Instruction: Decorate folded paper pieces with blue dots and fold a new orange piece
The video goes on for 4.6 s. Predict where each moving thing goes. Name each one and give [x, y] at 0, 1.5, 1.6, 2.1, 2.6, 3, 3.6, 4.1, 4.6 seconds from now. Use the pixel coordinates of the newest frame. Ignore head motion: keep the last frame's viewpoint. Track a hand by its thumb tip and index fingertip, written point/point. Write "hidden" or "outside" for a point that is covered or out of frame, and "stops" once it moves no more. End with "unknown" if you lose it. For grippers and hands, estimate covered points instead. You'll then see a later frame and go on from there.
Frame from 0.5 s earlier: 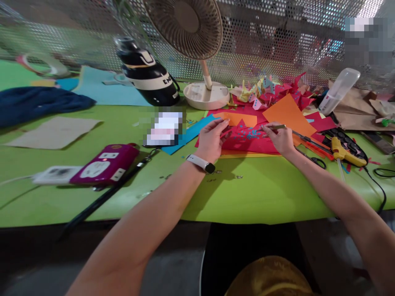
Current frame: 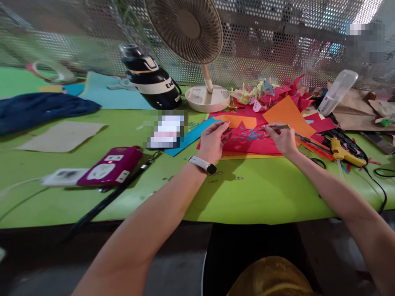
folded orange paper piece: [238, 122] [238, 121] [238, 121] [238, 121] [238, 122] [238, 122] [239, 123] [255, 134] [256, 135]
left hand: [229, 122]/[225, 123] [231, 122]/[225, 122] [231, 123]/[225, 122] [230, 122]/[225, 123] [231, 122]/[225, 123] [231, 123]/[225, 123] [233, 125]/[227, 125] [251, 136]/[247, 134] [252, 138]/[248, 136]
right hand: [263, 126]/[264, 129] [260, 131]/[260, 134] [261, 131]/[262, 133] [263, 131]/[264, 135] [263, 133]/[262, 136] [263, 133]/[262, 136] [266, 124]/[268, 129] [272, 117]/[272, 124] [271, 117]/[272, 124]

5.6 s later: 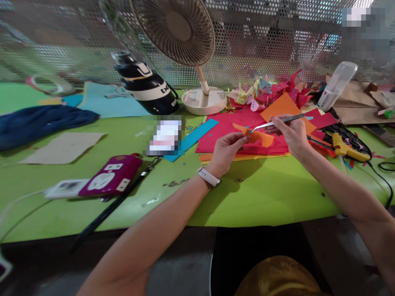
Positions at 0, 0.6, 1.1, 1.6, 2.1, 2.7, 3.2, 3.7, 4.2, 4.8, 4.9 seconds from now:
right hand: [270, 116]/[272, 121] [270, 115]/[273, 119] [269, 116]/[272, 120] [269, 117]/[272, 120] [266, 120]/[270, 124] [264, 122]/[267, 126] [266, 120]/[268, 124] [267, 119]/[270, 120] stops

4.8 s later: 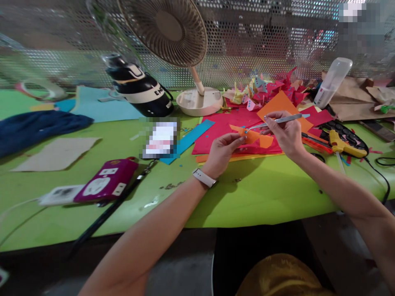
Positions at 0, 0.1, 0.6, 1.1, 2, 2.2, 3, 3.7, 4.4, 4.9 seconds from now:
folded orange paper piece: [252, 136] [252, 136] [254, 136] [254, 137] [254, 137] [254, 137] [255, 137] [254, 140] [252, 132] [237, 123]
metal tweezers: [275, 122] [275, 122] [275, 122] [276, 122] [277, 120] [275, 122] [282, 109] [269, 124] [281, 109] [275, 128]
small blue paper dot: [244, 128] [244, 128] [244, 127] [245, 127] [245, 128] [244, 128] [245, 128] hidden hidden [226, 120]
left hand: [247, 138]/[244, 137] [247, 138]/[244, 137] [247, 139]/[243, 138] [247, 139]/[244, 139] [246, 139]/[243, 138] [246, 138]/[243, 138] [247, 139]/[243, 139] [254, 146]/[252, 143] [245, 137]/[242, 135] [227, 124]/[224, 126]
right hand: [264, 116]/[266, 118] [264, 116]/[266, 118] [264, 117]/[267, 119] [265, 115]/[268, 119] [268, 113]/[270, 117] [266, 116]/[268, 119] [276, 106]/[270, 106] [249, 134]/[253, 130] [270, 111]/[265, 110] [262, 131]/[255, 128]

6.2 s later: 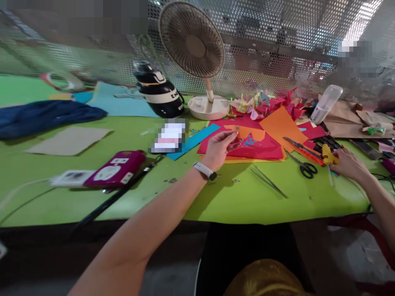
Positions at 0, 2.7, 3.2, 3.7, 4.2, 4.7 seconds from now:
folded orange paper piece: [246, 132] [254, 135] [253, 134] [252, 134] [247, 133] [242, 130]
yellow hot glue gun: [330, 156] [269, 146] [269, 146] [276, 145] [283, 144] [326, 156]
small blue paper dot: [238, 128] [248, 133] [248, 133] [248, 133] [242, 130] [236, 127]
left hand: [239, 134]/[234, 134] [247, 139]/[245, 139] [247, 139]/[245, 139] [248, 139]/[246, 139] [242, 135]/[239, 135] [237, 131]/[232, 131]
right hand: [331, 164]/[332, 157] [260, 153]/[269, 161] [261, 154]/[270, 160] unknown

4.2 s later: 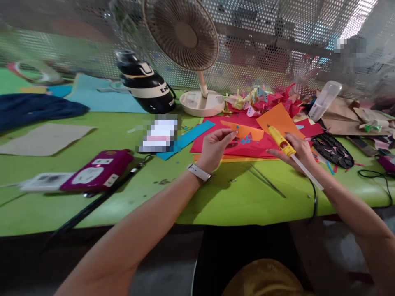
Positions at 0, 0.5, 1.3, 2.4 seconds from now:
folded orange paper piece: [244, 131] [238, 128] [231, 121] [230, 120]
metal tweezers: [267, 181] [267, 181] [264, 177] [272, 130]
yellow hot glue gun: [281, 142] [324, 154] [329, 158] [329, 158]
small blue paper dot: [238, 127] [232, 125] [223, 117] [222, 117]
left hand: [238, 133]/[235, 133] [232, 129]/[228, 129] [223, 122]/[219, 123] [223, 121]/[219, 123]
right hand: [270, 149]/[286, 148] [322, 161]/[324, 146] [277, 184]/[279, 184] [260, 133]/[262, 136]

